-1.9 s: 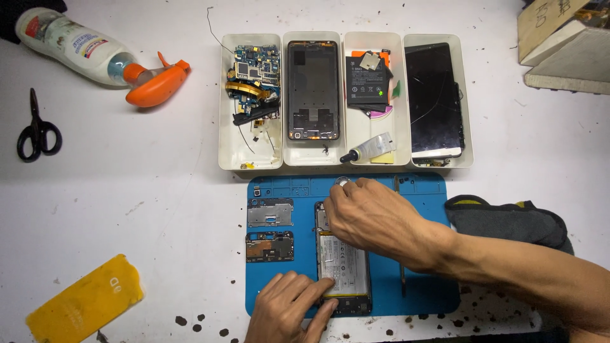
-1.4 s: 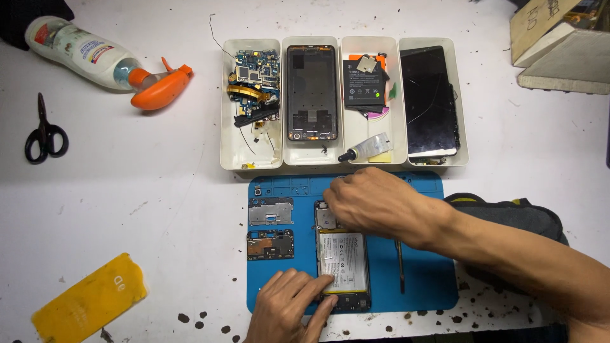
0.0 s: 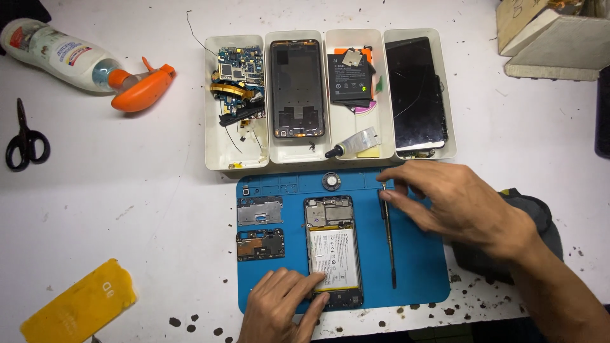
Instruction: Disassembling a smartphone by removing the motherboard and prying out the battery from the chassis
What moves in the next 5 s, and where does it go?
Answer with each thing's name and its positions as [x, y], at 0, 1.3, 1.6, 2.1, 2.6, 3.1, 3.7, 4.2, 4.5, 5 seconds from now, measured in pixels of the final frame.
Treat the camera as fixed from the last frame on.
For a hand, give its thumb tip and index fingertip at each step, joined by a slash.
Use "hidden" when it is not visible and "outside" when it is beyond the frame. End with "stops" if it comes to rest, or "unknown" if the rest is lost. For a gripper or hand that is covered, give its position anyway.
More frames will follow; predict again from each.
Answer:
metal pry tool: [389, 234] [390, 229] [387, 228] [384, 231] [385, 234] [388, 238] [413, 197] [405, 176] [400, 181] [398, 181]
right hand: [383, 205]/[377, 180] [380, 228]/[399, 231] [376, 229]/[398, 234] [375, 229]/[394, 235] [377, 237]/[394, 236] [384, 241]/[399, 250] [393, 225]/[393, 212] [371, 196]/[372, 182] [367, 204]/[366, 189] [366, 204]/[363, 188]

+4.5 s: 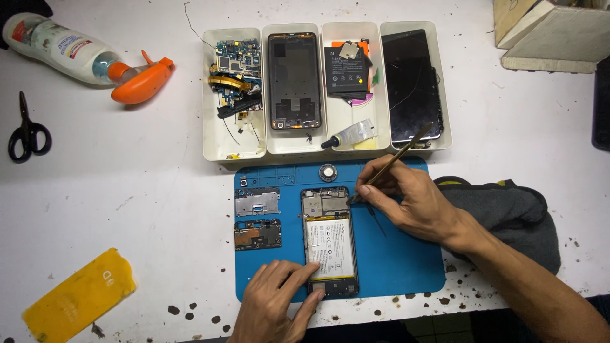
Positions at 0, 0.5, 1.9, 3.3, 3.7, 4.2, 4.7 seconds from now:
metal pry tool: [391, 163] [389, 163] [466, 251] [435, 260] [427, 248] [416, 247] [387, 265]
left hand: [322, 292]/[315, 263] [322, 292]/[315, 263] [320, 302]/[319, 265] stops
right hand: [363, 192]/[362, 178] [361, 192]/[358, 177] [418, 268]/[421, 259] [393, 260]/[393, 249] [390, 245]/[387, 230] [382, 240]/[380, 228] [362, 251]/[360, 239]

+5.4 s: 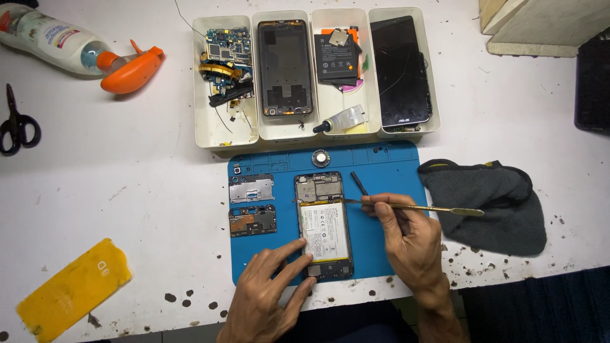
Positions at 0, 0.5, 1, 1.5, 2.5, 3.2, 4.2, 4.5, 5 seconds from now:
metal pry tool: [412, 207] [411, 207] [411, 210] [411, 223] [415, 203] [405, 212] [401, 197] [409, 187] [408, 187]
right hand: [377, 208]/[371, 200] [377, 206]/[369, 199] [379, 208]/[385, 199] [383, 220]/[385, 206] [388, 202]/[378, 200] [378, 210]/[368, 200] [368, 204]/[363, 195] [382, 189]/[372, 186] [380, 189]/[372, 190]

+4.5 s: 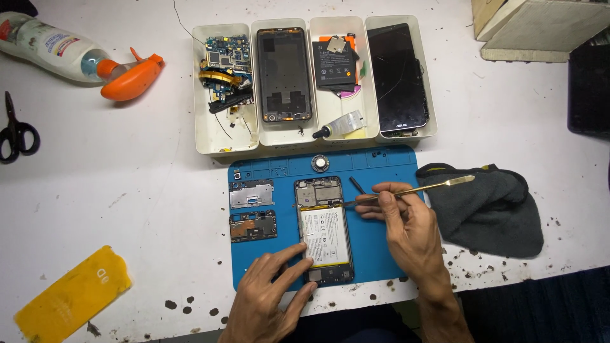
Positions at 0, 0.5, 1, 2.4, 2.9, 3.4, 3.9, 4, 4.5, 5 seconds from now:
metal pry tool: [408, 191] [407, 191] [407, 197] [411, 221] [408, 223] [409, 228] stops
right hand: [381, 194]/[372, 191] [380, 194]/[372, 194] [381, 202]/[374, 198] [419, 215]/[402, 215] [412, 217]/[421, 209] [410, 223]/[417, 218] [408, 231]/[414, 227] [407, 230]/[414, 225] [434, 225]/[415, 228] [435, 223]/[417, 231]

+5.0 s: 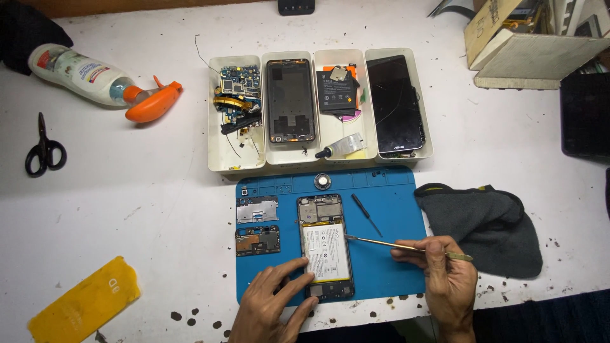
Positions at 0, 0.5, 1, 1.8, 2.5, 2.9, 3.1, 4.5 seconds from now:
right hand: [432, 240]/[415, 248] [423, 241]/[413, 244] [418, 245]/[412, 247] [420, 243]/[414, 248] [417, 247]/[411, 250] [420, 245]/[413, 248] [423, 241]/[416, 247] [424, 241]/[415, 246]

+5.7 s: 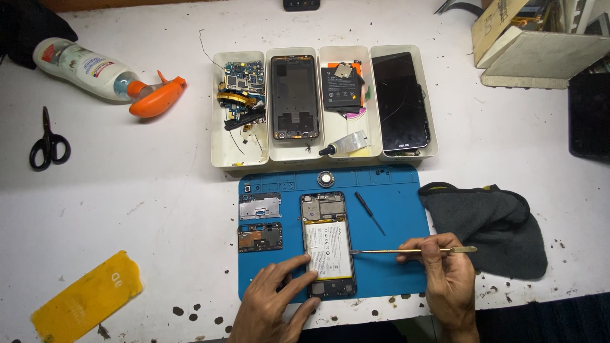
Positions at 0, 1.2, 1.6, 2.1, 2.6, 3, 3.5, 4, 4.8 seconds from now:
right hand: [428, 241]/[417, 247] [436, 250]/[421, 250] [434, 248]/[426, 244] [430, 245]/[427, 243] [423, 255]/[432, 246] [424, 251]/[441, 245] [427, 247]/[446, 244] [424, 248]/[444, 245] [422, 249]/[442, 244]

